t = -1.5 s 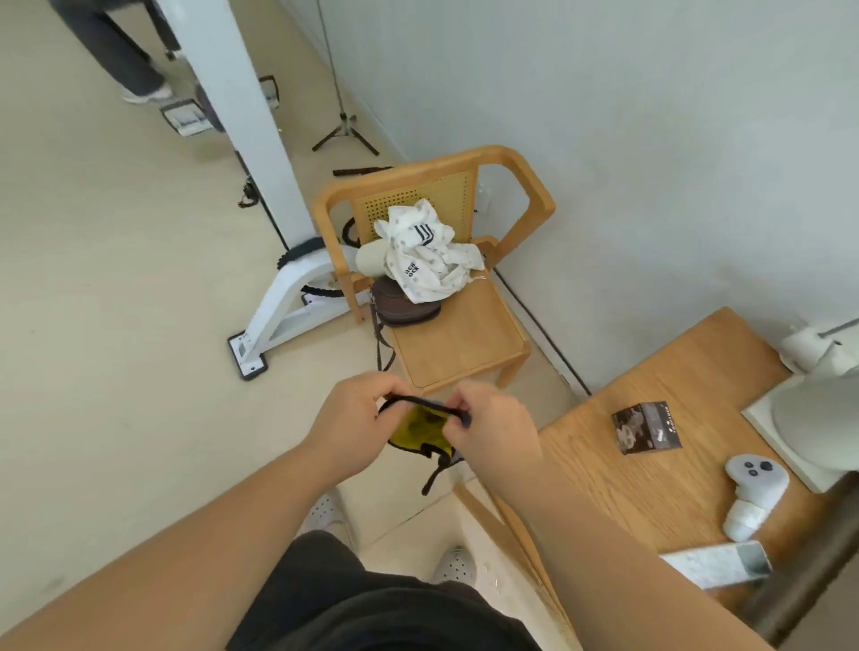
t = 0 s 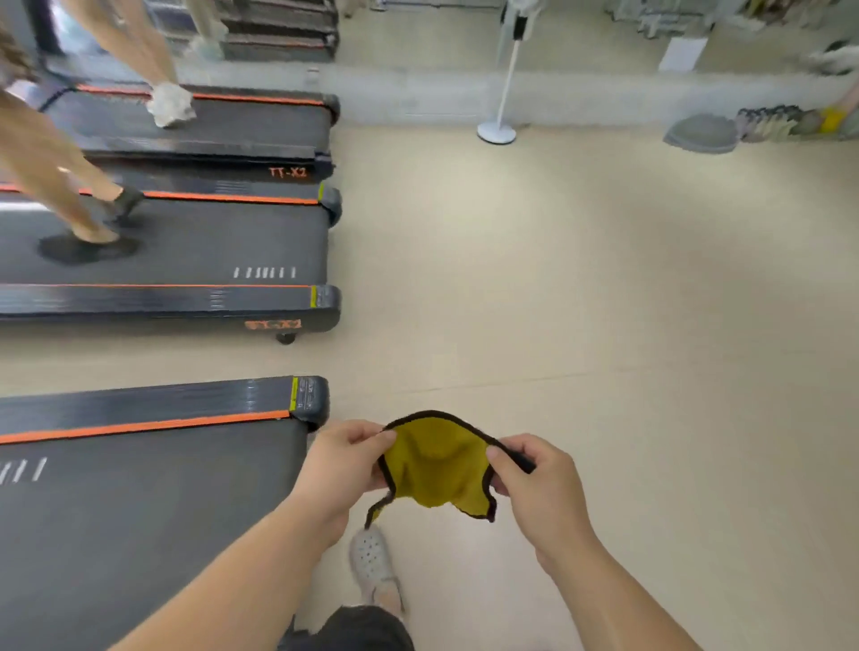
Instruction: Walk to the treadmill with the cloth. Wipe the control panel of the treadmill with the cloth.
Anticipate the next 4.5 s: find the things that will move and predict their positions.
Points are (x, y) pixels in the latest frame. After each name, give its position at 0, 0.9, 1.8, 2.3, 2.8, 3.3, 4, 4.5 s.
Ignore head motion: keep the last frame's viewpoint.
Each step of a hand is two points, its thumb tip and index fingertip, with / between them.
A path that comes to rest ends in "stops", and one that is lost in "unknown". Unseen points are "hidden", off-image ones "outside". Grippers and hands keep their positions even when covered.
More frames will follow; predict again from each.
yellow and gray cloth with black trim: (438, 463) (151, 294) outside outside outside outside outside outside
left hand: (389, 436)/(396, 446) (89, 320)/(94, 315) outside unknown
right hand: (494, 454)/(489, 459) (194, 259)/(191, 255) outside outside outside outside unknown

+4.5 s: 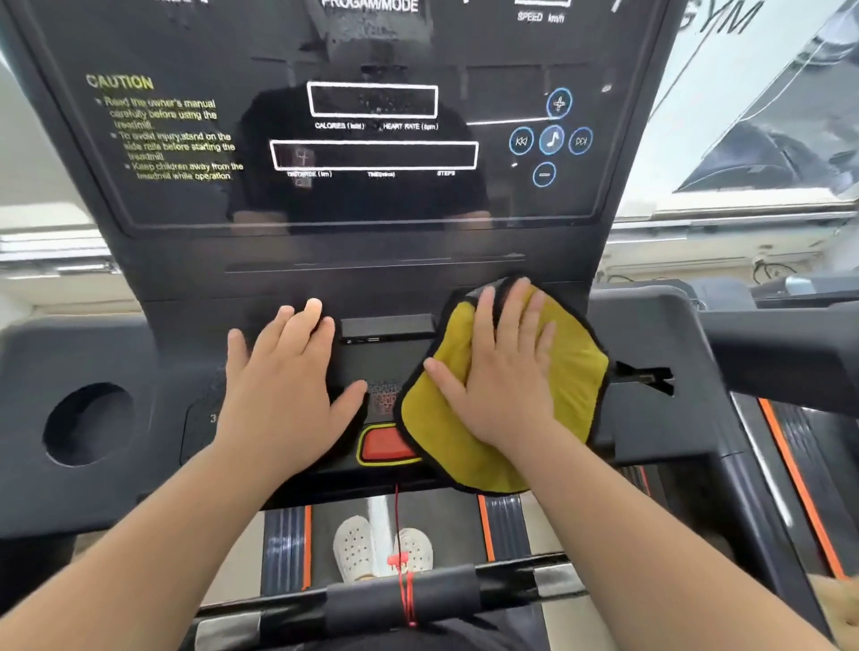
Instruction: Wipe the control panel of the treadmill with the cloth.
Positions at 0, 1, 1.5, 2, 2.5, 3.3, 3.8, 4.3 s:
yellow and gray cloth with black trim: (502, 387) (543, 393) (519, 409) (497, 358) (539, 353) (514, 360) (552, 373) (539, 400)
left hand: (360, 382)/(323, 328) (355, 371)/(329, 321) (347, 371)/(326, 321) (345, 372)/(327, 321) (350, 364)/(328, 322) (348, 374)/(325, 323) (347, 377)/(326, 321) (317, 385)/(322, 325)
right hand: (431, 353)/(489, 289) (504, 384)/(518, 329) (481, 438)/(463, 387) (432, 356)/(484, 288) (479, 344)/(535, 278) (457, 349)/(505, 290) (503, 365)/(528, 305) (498, 412)/(504, 363)

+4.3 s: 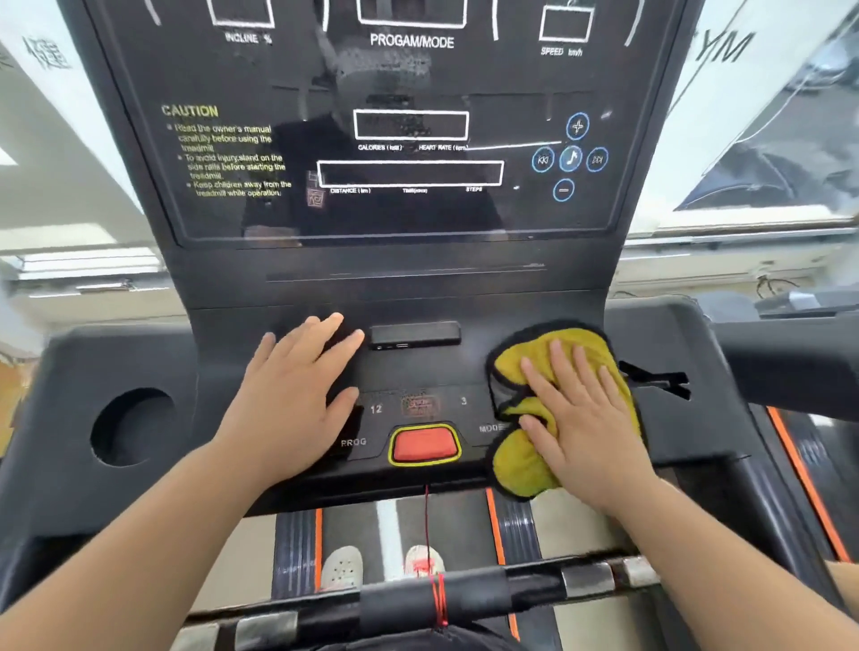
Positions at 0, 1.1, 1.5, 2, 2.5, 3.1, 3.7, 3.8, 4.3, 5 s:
yellow and gray cloth with black trim: (561, 403) (358, 421) (406, 426) (337, 431) (280, 433) (282, 426) (278, 415) (270, 425) (287, 416) (286, 405)
left hand: (351, 388)/(355, 332) (223, 430)/(220, 350) (202, 436)/(192, 359) (188, 420)/(194, 358) (160, 401)/(189, 357) (152, 391)/(187, 359) (148, 390)/(186, 358) (147, 391)/(187, 359) (135, 381)/(182, 357) (156, 409)/(167, 369)
right hand: (523, 414)/(525, 368) (288, 406)/(373, 356) (353, 409)/(442, 382) (279, 454)/(333, 378) (208, 464)/(262, 380) (210, 466)/(251, 379) (204, 412)/(248, 334) (207, 454)/(216, 381) (221, 412)/(253, 334) (198, 408)/(241, 333)

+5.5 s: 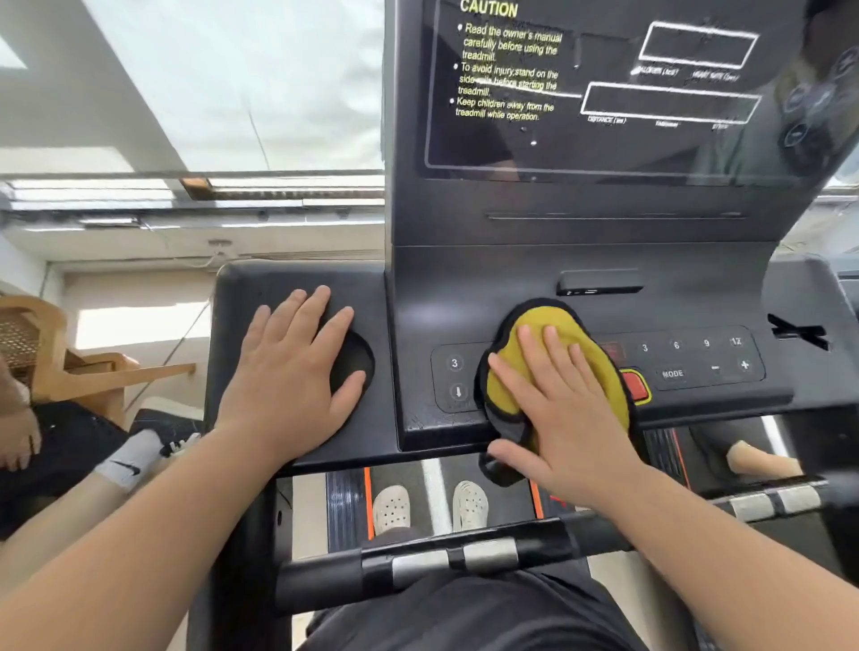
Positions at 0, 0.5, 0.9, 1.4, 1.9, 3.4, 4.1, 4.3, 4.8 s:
yellow and gray cloth with black trim: (553, 380) (480, 408) (535, 383) (560, 399) (525, 408) (564, 402) (621, 387) (550, 392) (655, 394)
left hand: (355, 373)/(339, 317) (341, 360)/(341, 315) (342, 359)/(338, 315) (386, 358)/(365, 317) (378, 355)/(365, 316) (380, 355)/(363, 317) (400, 369)/(381, 319) (432, 362)/(413, 311) (488, 367)/(465, 322)
right hand: (486, 437)/(490, 362) (429, 489)/(422, 407) (451, 375)/(478, 318) (505, 375)/(532, 322) (477, 460)/(492, 379) (513, 366)/(556, 320) (609, 335)/(673, 318) (489, 367)/(542, 314) (651, 347)/(700, 330)

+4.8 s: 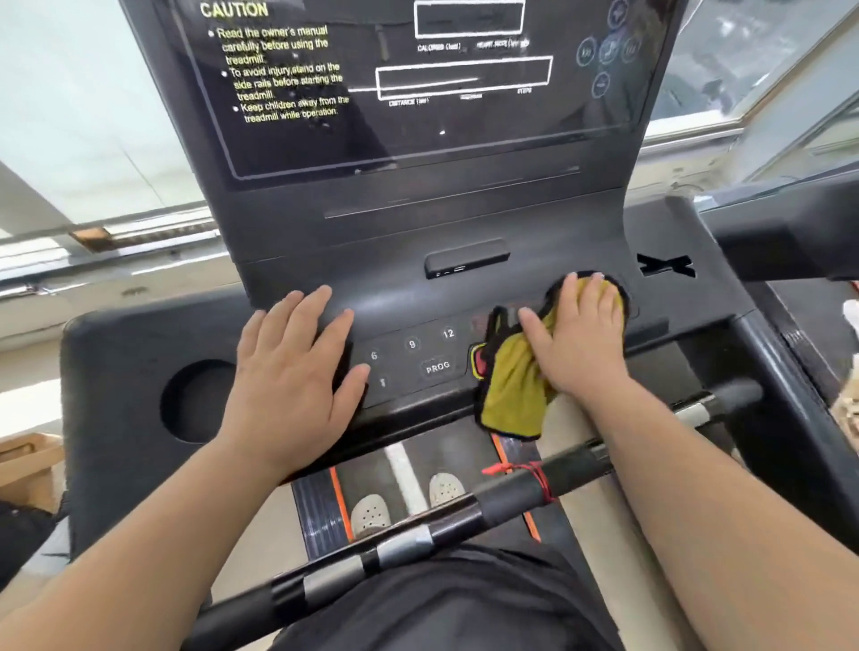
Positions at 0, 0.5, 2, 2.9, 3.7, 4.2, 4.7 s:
yellow and gray cloth with black trim: (544, 352) (552, 355) (525, 336) (360, 367) (335, 305) (329, 173) outside
left hand: (357, 365)/(336, 325) (421, 342)/(388, 340) (322, 352)/(311, 336) (209, 357)/(213, 338) (135, 172)/(160, 150) (125, 67)/(133, 20) (87, 23)/outside
right hand: (524, 309)/(574, 283) (524, 359)/(537, 309) (491, 344)/(478, 293) (249, 417)/(247, 335) (247, 322)/(222, 225) (260, 148)/(356, 32) outside

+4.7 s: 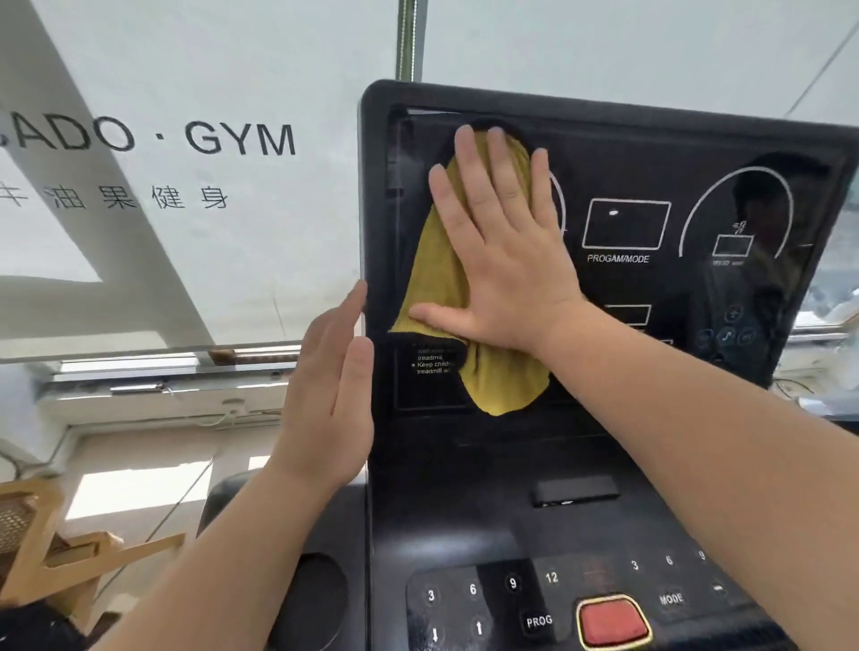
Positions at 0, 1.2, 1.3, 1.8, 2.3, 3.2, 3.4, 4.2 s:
yellow and gray cloth with black trim: (481, 275) (523, 384) (537, 339) (514, 365) (504, 216) (506, 235) (458, 271) (486, 363)
left hand: (352, 332)/(357, 280) (315, 317)/(366, 277) (314, 314)/(366, 277) (268, 296)/(367, 295) (278, 311)/(370, 297) (315, 316)/(371, 290) (318, 336)/(359, 293) (308, 318)/(362, 297)
right hand: (411, 299)/(441, 163) (477, 394)/(428, 349) (470, 327)/(437, 260) (444, 391)/(395, 335) (432, 241)/(426, 93) (451, 177)/(502, 90) (386, 228)/(391, 145) (416, 353)/(425, 278)

